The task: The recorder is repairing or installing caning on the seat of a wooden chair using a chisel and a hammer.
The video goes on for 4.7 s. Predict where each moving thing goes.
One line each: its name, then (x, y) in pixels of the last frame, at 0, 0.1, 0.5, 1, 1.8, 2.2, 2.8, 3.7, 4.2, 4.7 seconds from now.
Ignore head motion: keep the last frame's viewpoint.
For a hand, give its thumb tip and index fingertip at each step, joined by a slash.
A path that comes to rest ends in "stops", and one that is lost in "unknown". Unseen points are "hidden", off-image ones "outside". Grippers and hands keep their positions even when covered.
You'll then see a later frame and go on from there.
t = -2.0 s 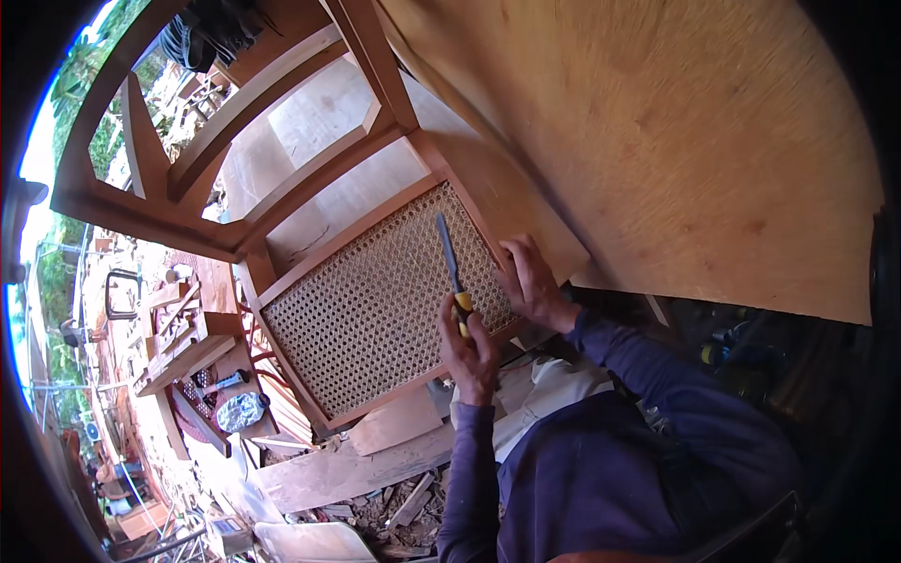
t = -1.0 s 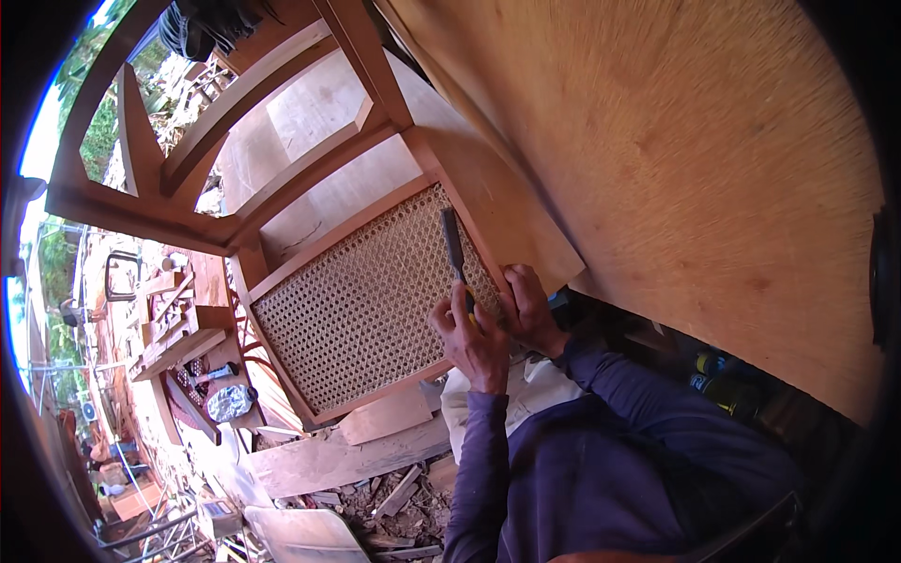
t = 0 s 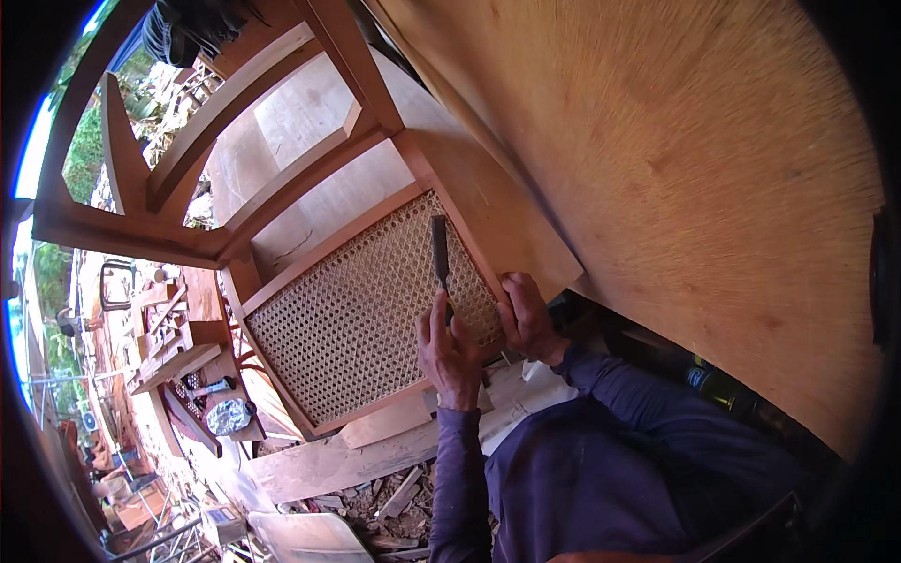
chisel with yellow and black handle: (443, 283) (447, 282) (447, 281) (440, 292) (449, 282) (430, 282) (446, 256) (458, 257) (472, 256) (466, 261)
left hand: (455, 321)/(441, 292) (456, 320)/(443, 290) (459, 316)/(443, 290) (452, 327)/(437, 300) (453, 320)/(438, 296) (440, 318)/(424, 293) (462, 296)/(445, 267) (482, 288)/(451, 264) (500, 280)/(460, 257) (475, 294)/(458, 263)
right hand: (504, 303)/(504, 281) (503, 302)/(505, 281) (500, 304)/(502, 284) (503, 307)/(502, 287) (501, 309)/(503, 286) (496, 303)/(497, 283) (494, 297)/(494, 273) (476, 311)/(484, 257) (514, 278)/(481, 261) (522, 285)/(499, 264)

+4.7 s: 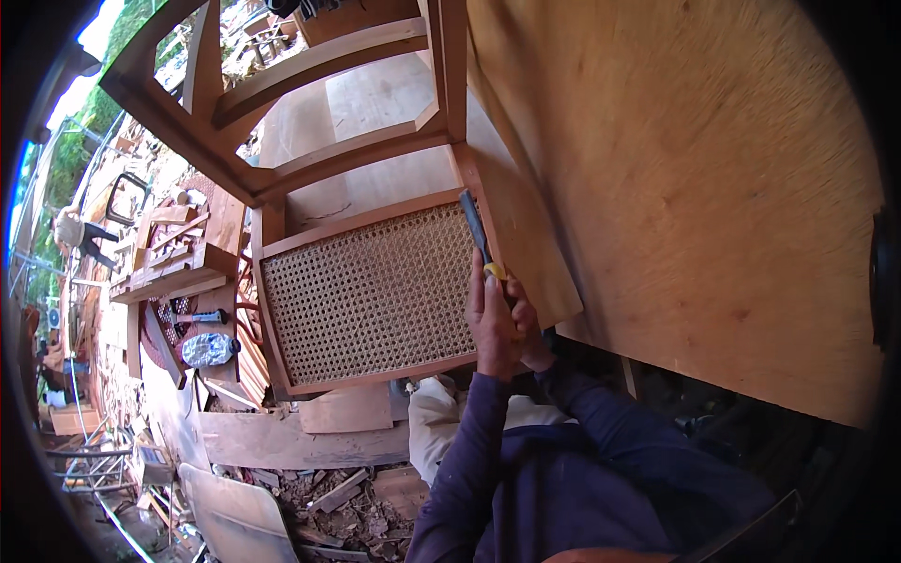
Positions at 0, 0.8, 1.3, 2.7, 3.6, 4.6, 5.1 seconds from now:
left hand: (494, 279)/(484, 251) (515, 271)/(486, 243) (497, 276)/(473, 251) (493, 267)/(472, 241) (520, 270)/(491, 242) (484, 289)/(477, 265) (516, 278)/(491, 246)
right hand: (526, 296)/(511, 270) (514, 278)/(495, 254) (502, 287)/(499, 254) (515, 291)/(497, 264) (499, 300)/(506, 264) (508, 304)/(511, 270) (499, 326)/(506, 289)

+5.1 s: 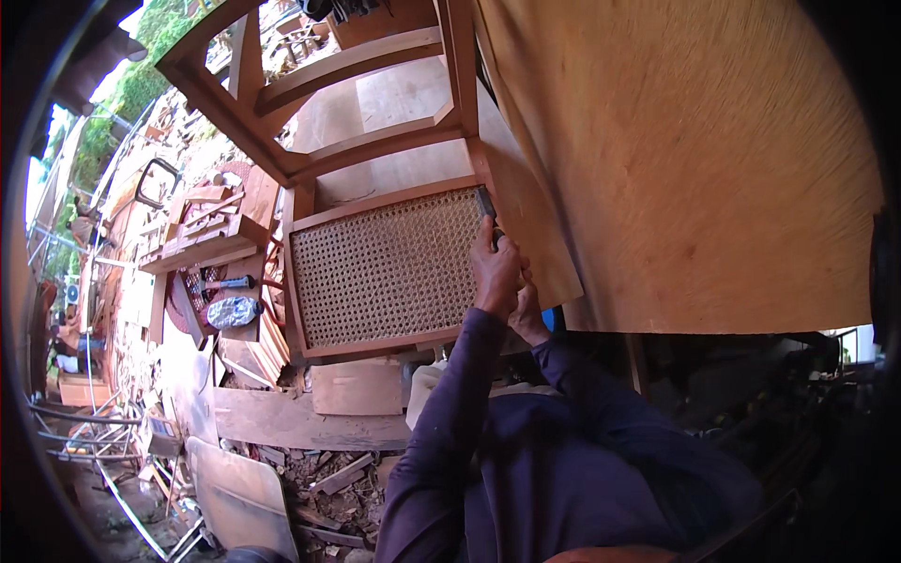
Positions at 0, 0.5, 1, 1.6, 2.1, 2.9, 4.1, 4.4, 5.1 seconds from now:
chisel with yellow and black handle: (494, 228) (496, 230) (462, 213) (390, 245) (394, 243) (432, 182) (421, 123) (434, 159) (436, 152)
left hand: (508, 240)/(490, 216) (514, 243)/(491, 217) (483, 231)/(458, 207) (399, 262)/(395, 254) (402, 258)/(397, 256) (412, 199)/(412, 185) (398, 145)/(402, 135) (408, 169)/(414, 156) (409, 155)/(416, 148)
right hand: (498, 291)/(506, 260) (513, 282)/(498, 268) (502, 269)/(503, 246) (493, 244)/(499, 223) (500, 205)/(504, 195) (492, 227)/(505, 209) (496, 209)/(503, 211) stops

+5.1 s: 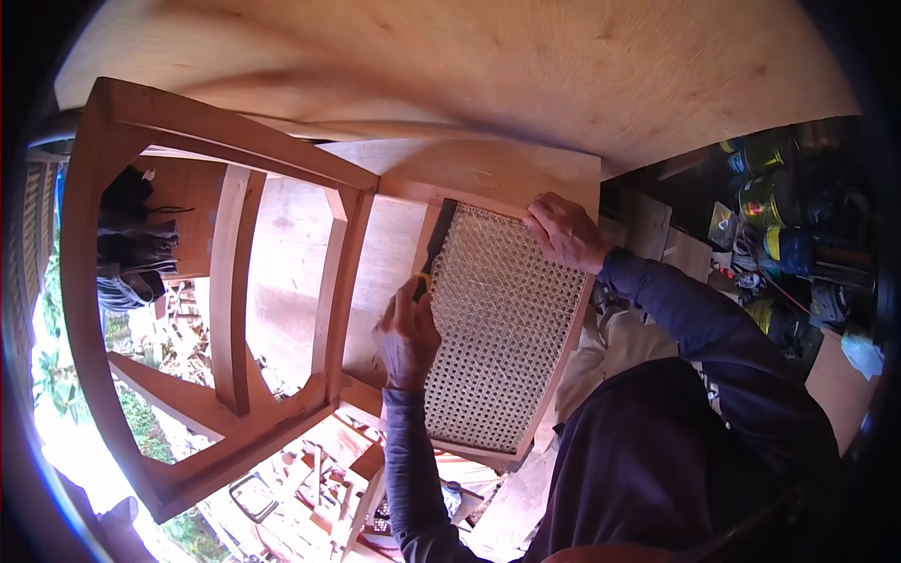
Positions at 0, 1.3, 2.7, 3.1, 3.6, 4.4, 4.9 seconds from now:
chisel with yellow and black handle: (429, 263) (442, 267) (536, 244) (546, 236) (565, 220) (507, 375) (510, 433)
left hand: (419, 298)/(412, 285) (444, 299)/(434, 287) (559, 241)/(557, 241) (566, 237)/(563, 241) (576, 215)/(575, 217) (532, 372)/(533, 356) (527, 430)/(526, 421)
right hand: (530, 224)/(537, 219) (532, 222)/(540, 218) (573, 259)/(559, 245) (594, 260)/(576, 239) (580, 209)/(576, 219) (596, 253)/(585, 239) (550, 246)/(542, 230)

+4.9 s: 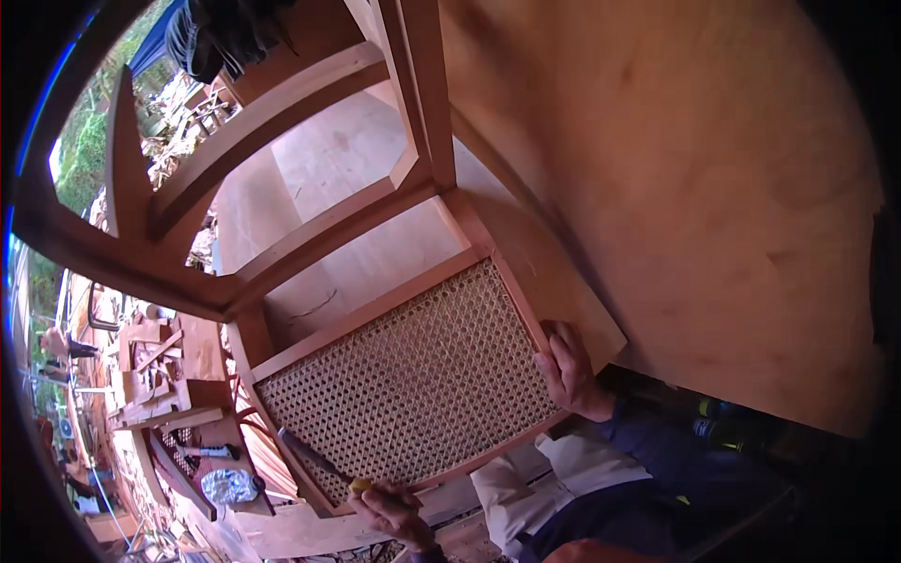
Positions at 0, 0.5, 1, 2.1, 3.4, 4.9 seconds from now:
chisel with yellow and black handle: (345, 477) (343, 487) (348, 482) (332, 477) (373, 550) (423, 522)
left hand: (364, 489)/(368, 480) (345, 492)/(354, 483) (345, 506)/(354, 510) (318, 507)/(307, 498) outside (412, 553)/(395, 539)
right hand: (539, 355)/(544, 336) (521, 343)/(522, 320) (404, 379)/(388, 343) (323, 392)/(290, 372) (548, 398)/(545, 380) (495, 433)/(483, 408)

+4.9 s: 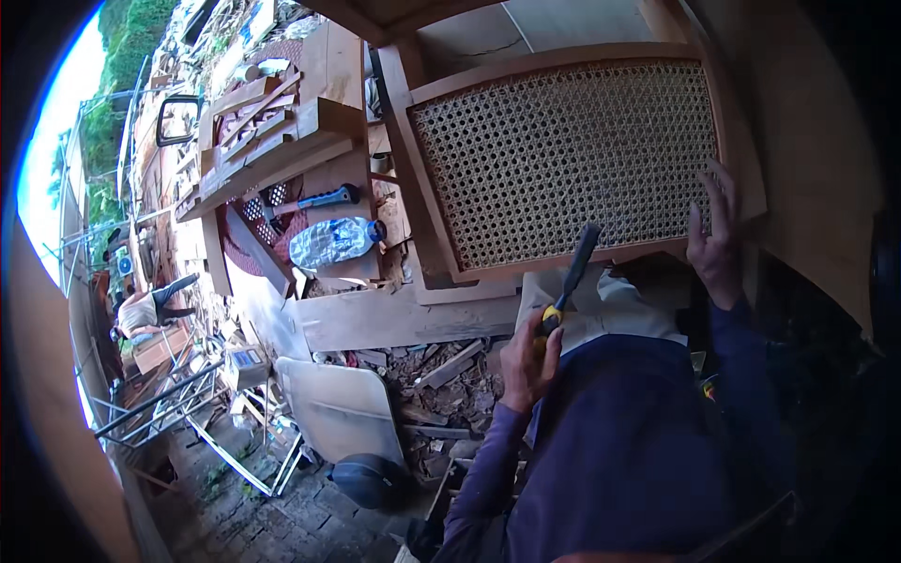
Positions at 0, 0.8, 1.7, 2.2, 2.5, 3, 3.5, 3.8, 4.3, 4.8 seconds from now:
chisel with yellow and black handle: (562, 301) (450, 344) (311, 266) (265, 237) stops
claw hammer with orange and black handle: (307, 203) (307, 203) (307, 203) (287, 223) (287, 235) (270, 326) (309, 337) (333, 339) (379, 341) (422, 293)
left hand: (559, 331)/(545, 308) (468, 389)/(449, 380) (245, 263)/(230, 259) (245, 279)/(252, 263) (233, 261)/(236, 260) (229, 327)/(232, 321) (276, 339)/(278, 336) (289, 364)/(288, 356) (328, 385)/(323, 375) (382, 314)/(386, 314)
right hand: (701, 203)/(701, 172) (657, 229)/(658, 188) (326, 235)/(309, 219) (255, 260)/(252, 241) (211, 303)/(203, 286) (233, 122)/(230, 123) (228, 120)/(230, 117) (197, 128)/(196, 126) (397, 83)/(396, 64) (490, 125)/(473, 94)

